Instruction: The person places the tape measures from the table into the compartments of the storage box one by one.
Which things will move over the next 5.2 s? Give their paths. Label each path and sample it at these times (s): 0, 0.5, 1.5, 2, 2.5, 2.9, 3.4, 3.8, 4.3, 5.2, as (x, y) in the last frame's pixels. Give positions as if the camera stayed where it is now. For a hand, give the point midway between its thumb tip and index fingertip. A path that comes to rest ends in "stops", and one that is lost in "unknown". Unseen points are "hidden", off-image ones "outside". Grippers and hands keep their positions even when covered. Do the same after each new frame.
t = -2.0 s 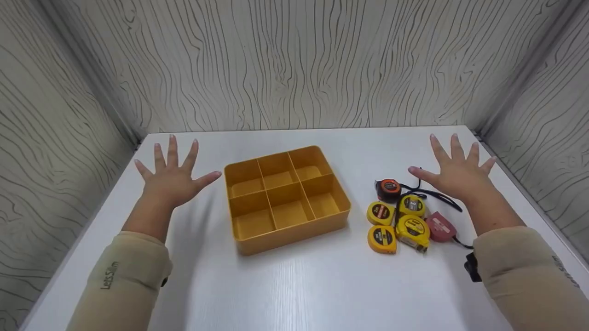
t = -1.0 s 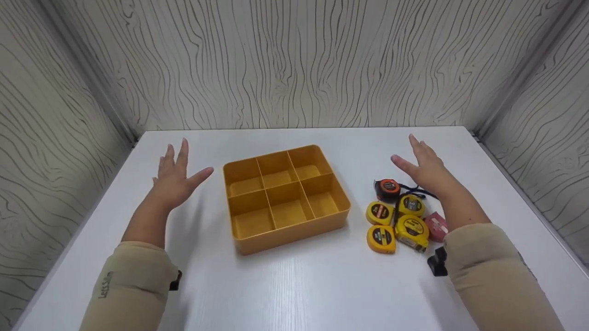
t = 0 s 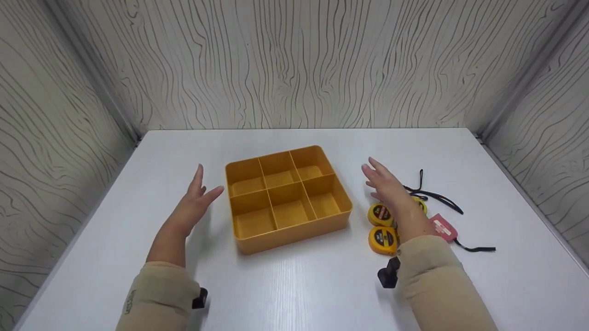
yellow-brown six-compartment storage box: (286, 197) (286, 197) (288, 197) (291, 201) (295, 206) (295, 210) stops
left hand: (220, 181) (237, 200) (243, 204) (247, 205) (247, 209) (247, 213) stops
right hand: (373, 169) (350, 186) (346, 196) (350, 203) (354, 212) (357, 217) (357, 219) (360, 216) (381, 206) (394, 233)

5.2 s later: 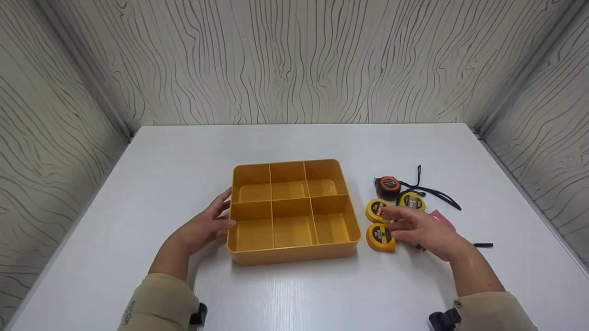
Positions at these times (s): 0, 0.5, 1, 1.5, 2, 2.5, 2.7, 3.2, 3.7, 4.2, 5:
small orange-yellow tape measure: (380, 237) (380, 236) (377, 236) (373, 239) (372, 241) (375, 234) (376, 223) (376, 206) (372, 189) (361, 175) (335, 175)
right hand: (392, 230) (389, 241) (383, 244) (379, 245) (378, 251) (380, 243) (383, 232) (385, 215) (381, 198) (370, 183) (344, 183)

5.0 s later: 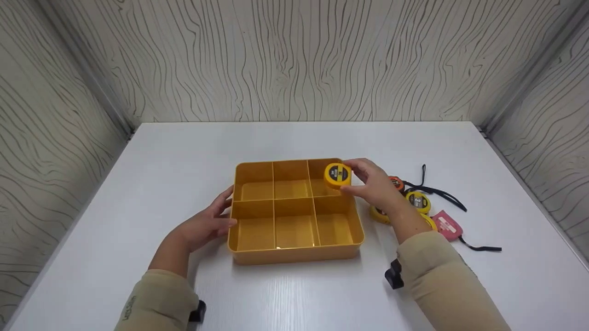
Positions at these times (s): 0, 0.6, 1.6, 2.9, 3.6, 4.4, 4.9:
small orange-yellow tape measure: (338, 175) (333, 179) (326, 193) stops
right hand: (347, 183) (342, 186) (344, 185) (364, 178) (392, 188) (386, 206) (381, 215)

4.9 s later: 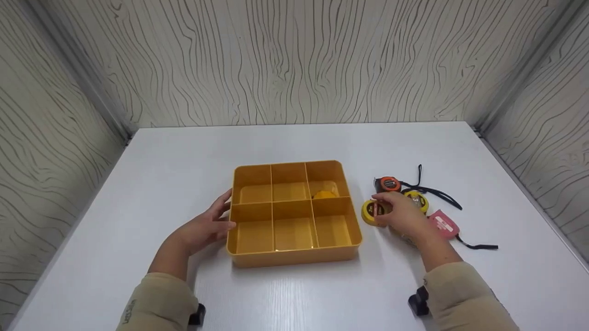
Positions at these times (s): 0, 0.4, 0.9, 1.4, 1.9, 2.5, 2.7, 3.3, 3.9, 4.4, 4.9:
small yellow tape measure with black and red label: (374, 212) (368, 213) (369, 213) (370, 208) (373, 196) (370, 182) (366, 179) (354, 187) (341, 205) (334, 218) (332, 222)
right hand: (379, 215) (372, 217) (378, 221) (376, 217) (381, 205) (379, 190) (375, 187) (365, 194) (353, 211) (344, 223) (343, 225)

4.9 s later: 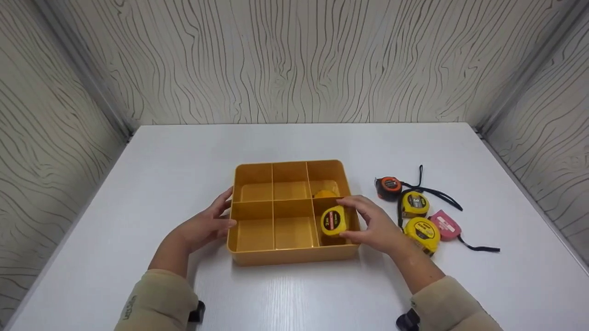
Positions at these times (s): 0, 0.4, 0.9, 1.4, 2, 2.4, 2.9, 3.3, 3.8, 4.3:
right hand: (344, 224) (346, 223) (346, 220) (348, 219) (377, 203) (403, 204) (424, 212) (427, 219) (425, 229) (421, 234)

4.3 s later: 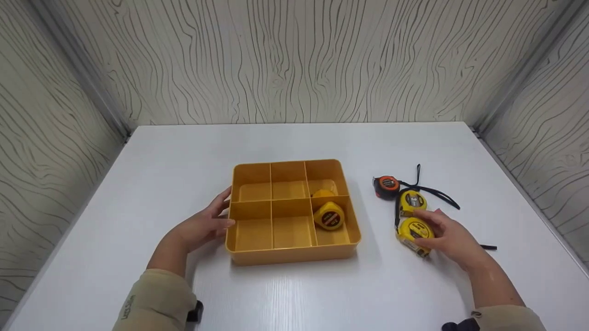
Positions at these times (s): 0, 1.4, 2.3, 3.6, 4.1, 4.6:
large yellow tape measure with black strap: (415, 234) (409, 230) (410, 222) (383, 164) (370, 135) (346, 120)
right hand: (419, 233) (413, 236) (418, 227) (391, 169) (379, 142) (356, 126)

